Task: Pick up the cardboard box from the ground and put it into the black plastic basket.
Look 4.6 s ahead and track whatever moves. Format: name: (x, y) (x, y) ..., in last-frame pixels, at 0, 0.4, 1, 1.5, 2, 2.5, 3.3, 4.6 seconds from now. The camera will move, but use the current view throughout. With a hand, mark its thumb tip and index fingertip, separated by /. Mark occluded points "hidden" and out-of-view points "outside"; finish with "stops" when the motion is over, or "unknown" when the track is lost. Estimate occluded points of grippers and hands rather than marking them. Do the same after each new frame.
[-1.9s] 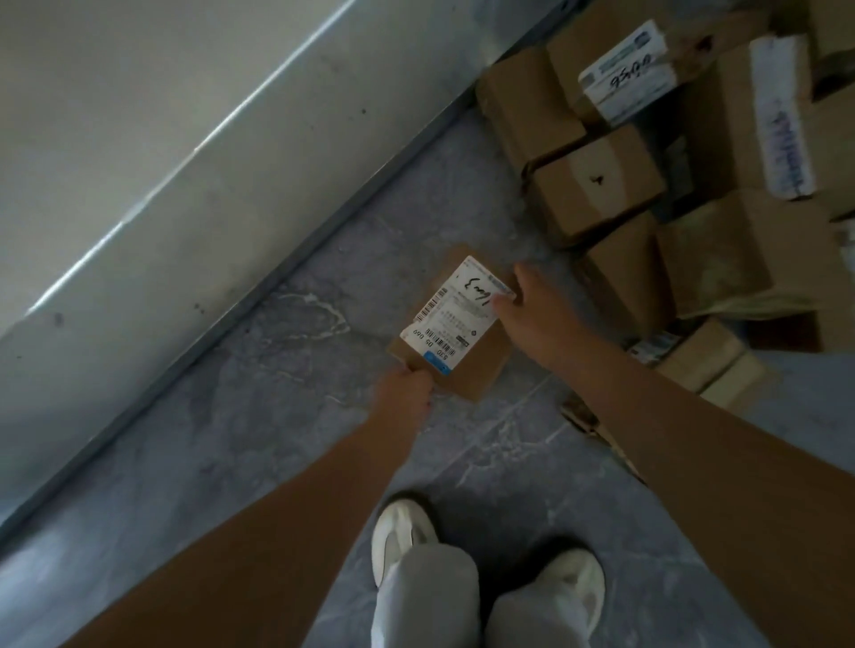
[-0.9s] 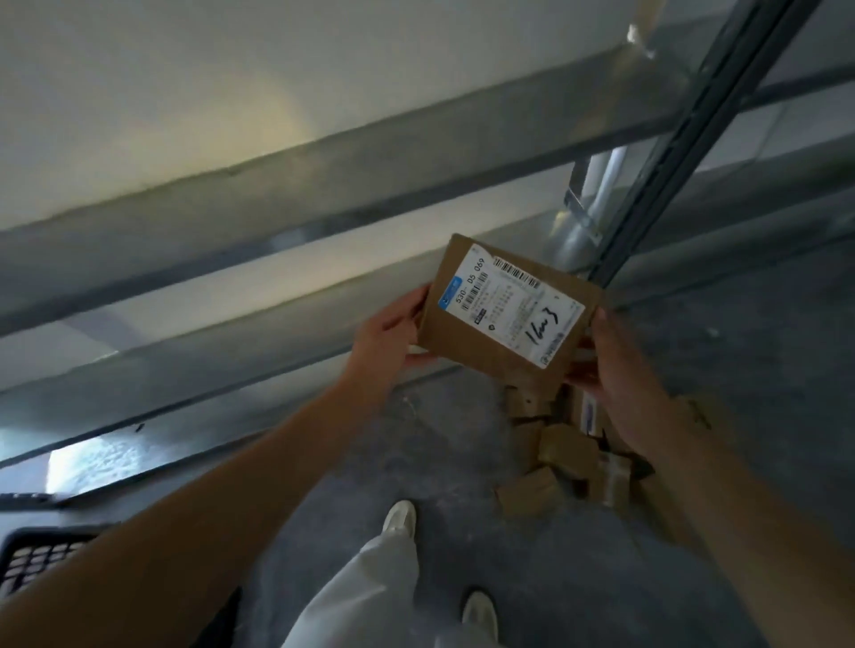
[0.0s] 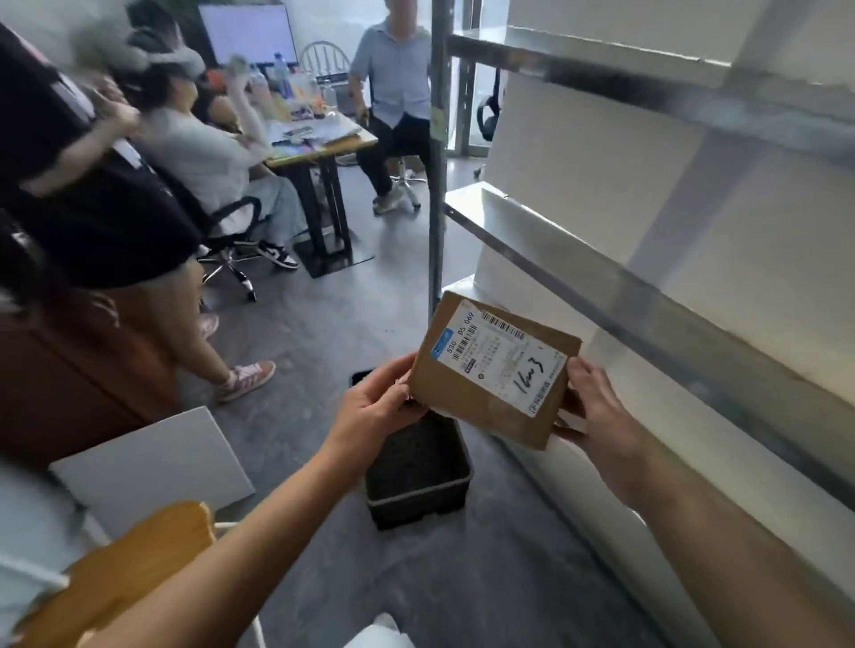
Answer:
cardboard box with blue-marked label and handwriting: (494, 369) (379, 309) (384, 296) (403, 367) (389, 406) (379, 413) (379, 306) hidden
left hand: (408, 385)/(425, 358) (325, 329)/(326, 317) (358, 320)/(348, 316) (382, 375)/(380, 366) (380, 415)/(372, 407) (381, 423)/(374, 414) (356, 241)/(349, 219) (665, 83)/outside
right hand: (572, 363)/(553, 359) (428, 324)/(441, 313) (405, 316)/(417, 305) (406, 377)/(426, 366) (392, 418)/(405, 405) (378, 425)/(394, 414) (379, 239)/(389, 215) (725, 94)/outside

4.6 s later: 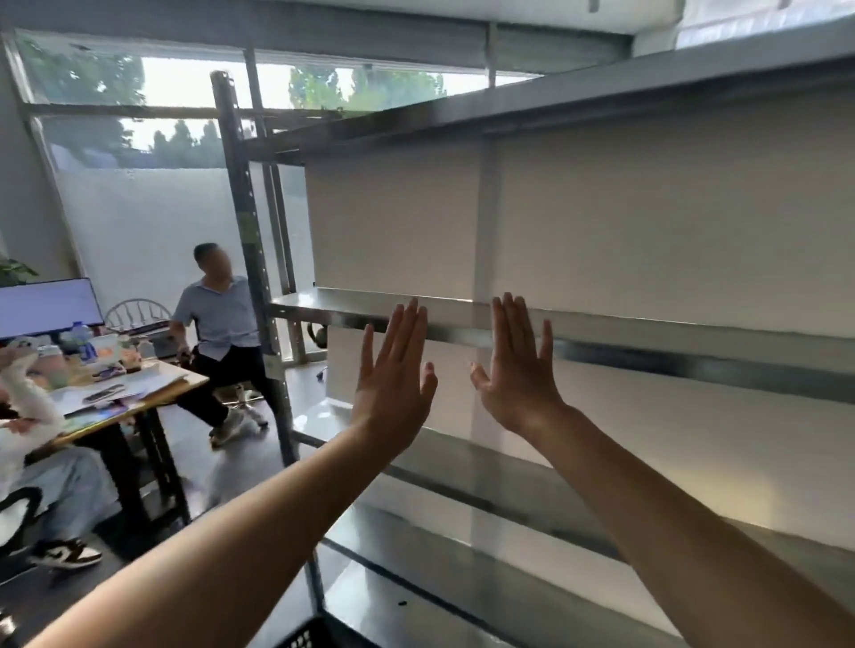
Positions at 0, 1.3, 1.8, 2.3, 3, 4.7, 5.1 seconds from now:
worn cardboard box with white label: hidden outside outside outside outside (310, 572) (297, 565)
left hand: (432, 361)/(418, 306) outside outside outside outside (283, 614)/(269, 623) (268, 591)/(272, 592)

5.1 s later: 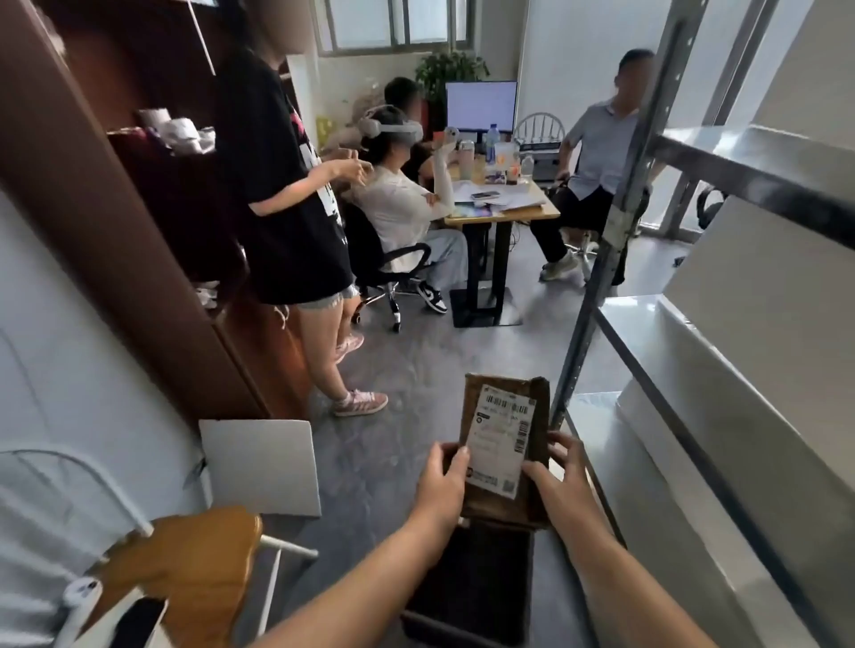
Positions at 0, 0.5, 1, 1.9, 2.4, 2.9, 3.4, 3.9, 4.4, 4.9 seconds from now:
worn cardboard box with white label: (505, 449) (492, 410) (494, 482) (496, 519) (493, 516) (493, 516) (493, 516) (493, 516) (493, 516) hidden
left hand: (467, 449)/(471, 452) (464, 405)/(467, 394) (473, 463)/(473, 454) (481, 526)/(478, 514) (483, 510)/(483, 498) (516, 300)/(512, 283) (579, 187)/(573, 149) (646, 243)/(659, 181) outside unknown
right hand: (520, 456)/(542, 434) (503, 411)/(515, 390) (502, 484)/(518, 464) (499, 534)/(510, 520) (490, 506)/(500, 487) (530, 302)/(542, 280) (596, 193)/(628, 149) (682, 252)/(759, 197) outside unknown

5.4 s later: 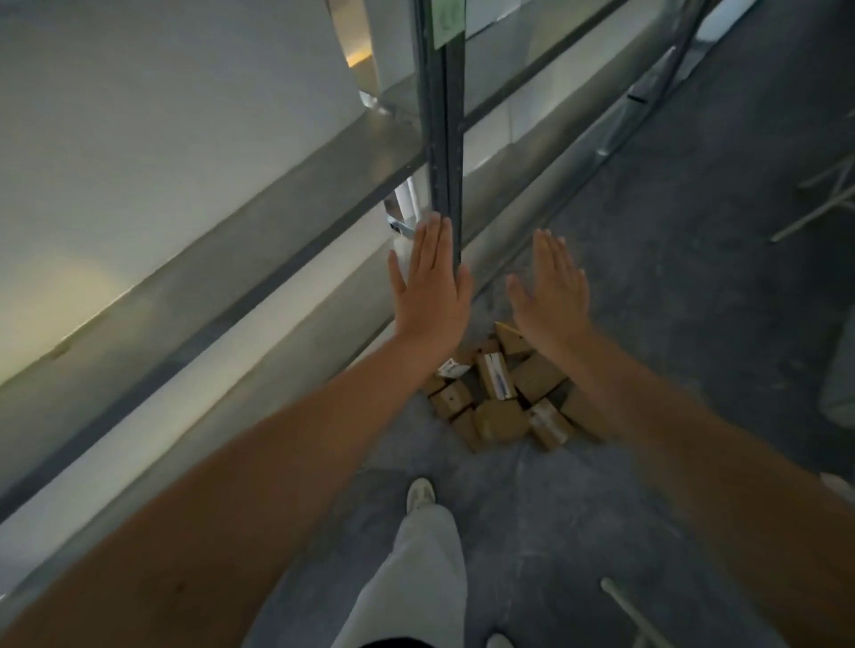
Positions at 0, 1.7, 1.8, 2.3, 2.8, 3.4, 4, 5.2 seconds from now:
cardboard box with white and purple tape: (496, 375) (497, 365) (498, 358) (505, 234) (520, 60) (476, 94) outside outside
left hand: (459, 261)/(441, 219) (483, 379)/(488, 374) (486, 373)/(490, 365) (514, 248)/(489, 253) (503, 108)/(488, 68) (400, 140)/(384, 105) outside outside
right hand: (515, 271)/(542, 227) (506, 371)/(504, 374) (511, 366)/(504, 370) (530, 239)/(524, 246) (561, 69)/(535, 113) (545, 41)/(515, 73) outside outside

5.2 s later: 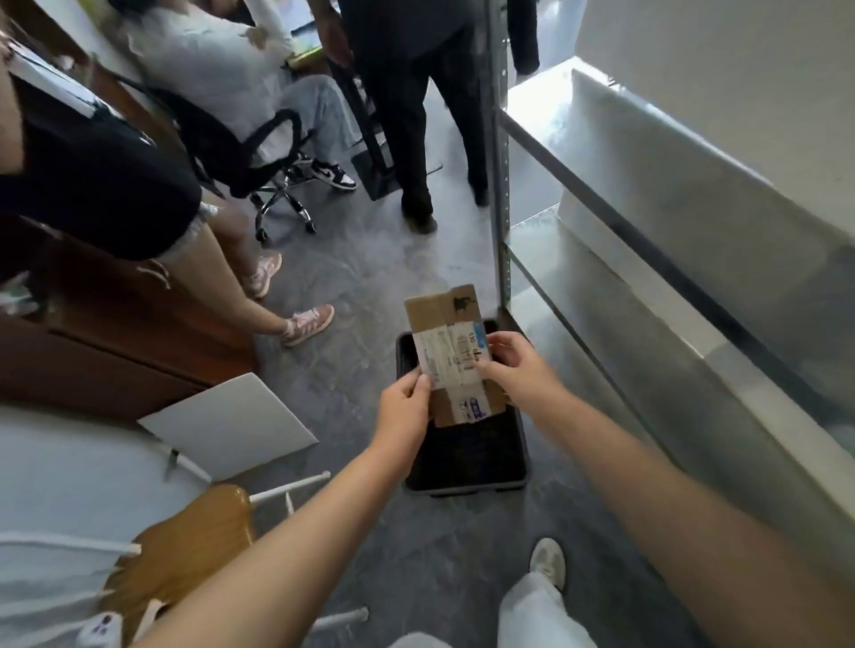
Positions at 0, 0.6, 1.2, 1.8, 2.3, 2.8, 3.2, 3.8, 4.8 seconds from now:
cardboard box with white and purple tape: (456, 355) (454, 416) (434, 422) stops
left hand: (425, 376)/(438, 370) (440, 423)/(446, 417) (427, 422)/(423, 422) (432, 423)/(424, 407) (428, 316)/(419, 280) outside unknown
right hand: (476, 362)/(480, 343) (468, 426)/(468, 409) (438, 436)/(440, 417) (443, 417)/(456, 409) (447, 302)/(449, 275) outside unknown

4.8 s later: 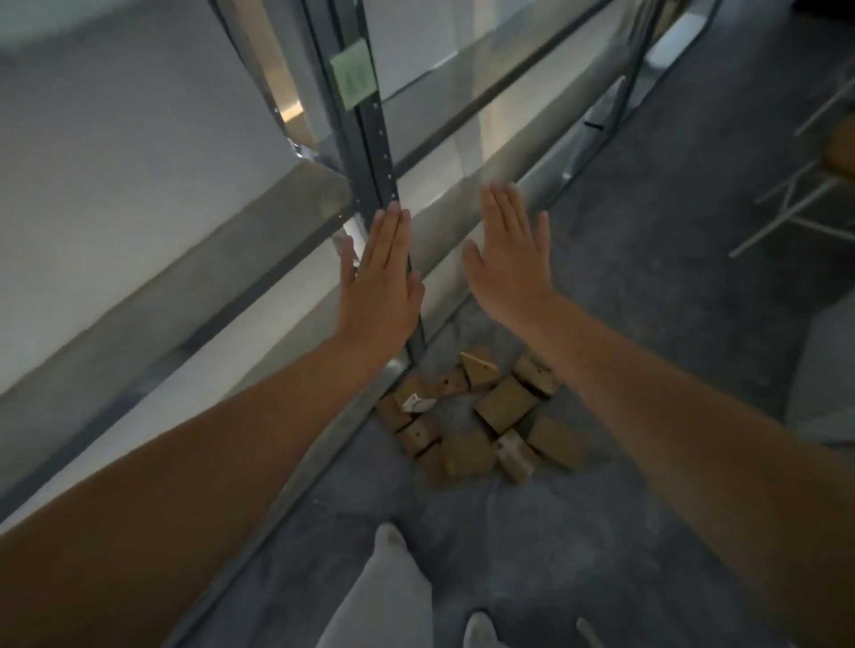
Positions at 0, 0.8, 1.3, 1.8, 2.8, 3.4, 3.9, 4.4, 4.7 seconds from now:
taped cardboard box with barcode label: (469, 454) (469, 454) (469, 454) (464, 427) (256, 194) outside outside outside outside
left hand: (410, 267)/(400, 209) (446, 354)/(445, 332) unknown
right hand: (473, 237)/(491, 180) (519, 355)/(531, 342) (478, 439)/(485, 439) (486, 402)/(483, 415) (283, 114)/(284, 133) outside outside unknown

